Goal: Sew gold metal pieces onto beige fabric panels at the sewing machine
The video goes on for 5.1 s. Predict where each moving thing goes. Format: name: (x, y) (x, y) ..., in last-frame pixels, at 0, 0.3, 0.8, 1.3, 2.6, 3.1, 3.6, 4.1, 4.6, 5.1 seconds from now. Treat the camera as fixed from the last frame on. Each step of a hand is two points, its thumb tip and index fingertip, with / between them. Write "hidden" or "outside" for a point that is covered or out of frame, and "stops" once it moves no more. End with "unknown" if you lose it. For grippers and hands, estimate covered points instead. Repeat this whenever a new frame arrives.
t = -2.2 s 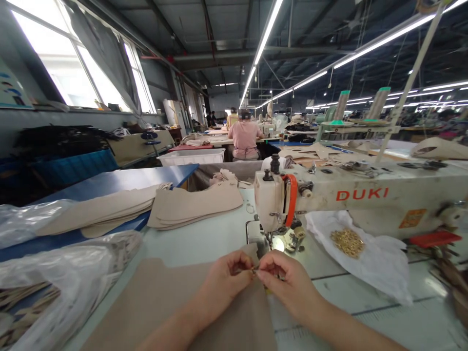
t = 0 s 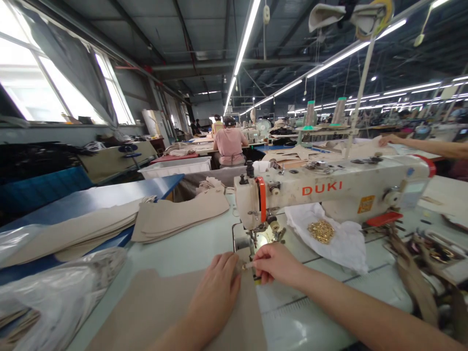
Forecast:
beige fabric panel: (179, 314) (184, 312) (187, 312) (187, 312) (187, 312) (187, 313) (197, 296) (200, 288) (199, 288) (195, 291)
left hand: (237, 272)/(243, 261) (240, 273)/(245, 262) (248, 262)/(251, 273) (247, 262)/(250, 270) (251, 261)/(252, 269) (247, 267)/(255, 268) (253, 251)/(260, 252) (253, 244)/(258, 245) (252, 245)/(257, 246) (250, 255)/(255, 247)
right hand: (249, 266)/(253, 270) (247, 263)/(252, 267) (251, 261)/(254, 265) (274, 301)/(266, 298) (254, 291)/(254, 290) (256, 282)/(256, 279) (260, 265)/(261, 264) (262, 257)/(260, 257) (262, 257)/(260, 257) (262, 266)/(260, 264)

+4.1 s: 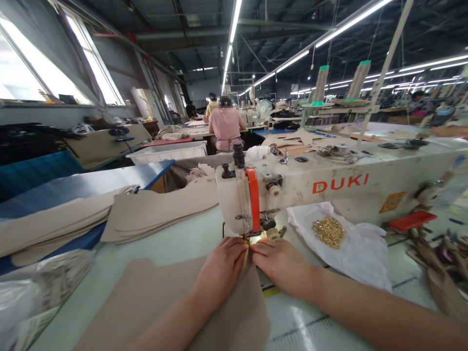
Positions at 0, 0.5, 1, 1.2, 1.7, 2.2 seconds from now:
beige fabric panel: (181, 302) (180, 302) (175, 305) (176, 297) (179, 291) (180, 294)
left hand: (246, 250)/(253, 251) (245, 251)/(252, 251) (242, 264)/(249, 252) stops
right hand: (257, 265)/(254, 264) (257, 266)/(255, 265) (256, 277)/(255, 274) (255, 276)/(254, 273) (255, 272)/(255, 271) (254, 272)/(255, 271)

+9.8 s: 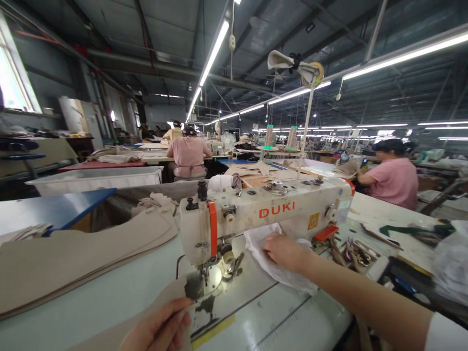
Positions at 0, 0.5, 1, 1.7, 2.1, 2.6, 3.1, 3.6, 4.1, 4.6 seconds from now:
small gold metal ring: hidden hidden (215, 318) (195, 312) (193, 314) (189, 314) (190, 327) (189, 324) (188, 331) (184, 338)
small beige fabric tab: hidden (197, 303) (190, 327) (186, 315) (188, 312) (186, 318) (186, 328) (180, 336) (179, 341) (178, 347)
right hand: (270, 252)/(269, 258) (273, 246)/(269, 253) (225, 322)/(212, 324) (200, 318)/(194, 310) (197, 318)/(191, 314) (195, 317)/(193, 316) (189, 334)/(192, 328) (191, 332)/(197, 322) (189, 337)/(198, 323) (181, 342)/(195, 331)

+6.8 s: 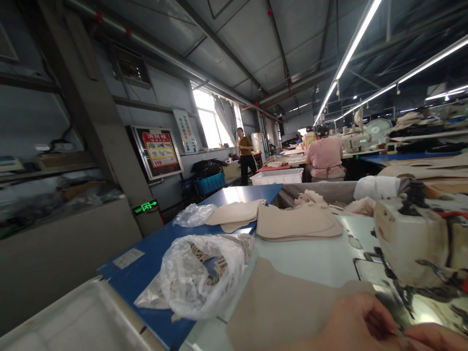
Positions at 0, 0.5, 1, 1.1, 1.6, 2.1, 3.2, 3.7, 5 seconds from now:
beige fabric panel: (296, 312) (296, 312) (296, 312) (296, 312) (296, 312) (296, 312) (294, 311) (306, 325) (312, 325)
small gold metal ring: hidden hidden hidden hidden (394, 318) (397, 327) (395, 323) (386, 314) hidden
small beige fabric tab: (403, 338) (389, 326) (377, 315) (392, 316) (401, 321) (405, 329) (405, 328) (395, 316) hidden

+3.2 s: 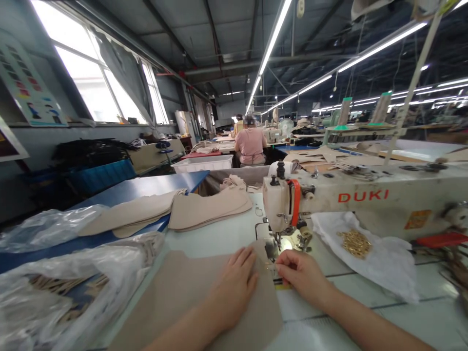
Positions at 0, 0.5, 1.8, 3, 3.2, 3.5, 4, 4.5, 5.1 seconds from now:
beige fabric panel: (199, 297) (209, 305) (213, 301) (213, 301) (213, 301) (213, 301) (213, 304) (222, 289) (228, 276)
left hand: (255, 275)/(258, 256) (260, 289)/(263, 261) (270, 263)/(272, 272) (274, 261)/(275, 270) (274, 261)/(276, 270) (274, 261)/(276, 271) (274, 266)/(278, 271) (278, 257)/(285, 259) (279, 245)/(283, 248)
right hand: (276, 268)/(278, 272) (268, 265)/(274, 267) (290, 302)/(287, 298) (279, 296)/(278, 295) (279, 296)/(278, 296) (279, 295)/(278, 294) (279, 284)/(276, 280) (285, 274)/(284, 272) (287, 262)/(283, 260)

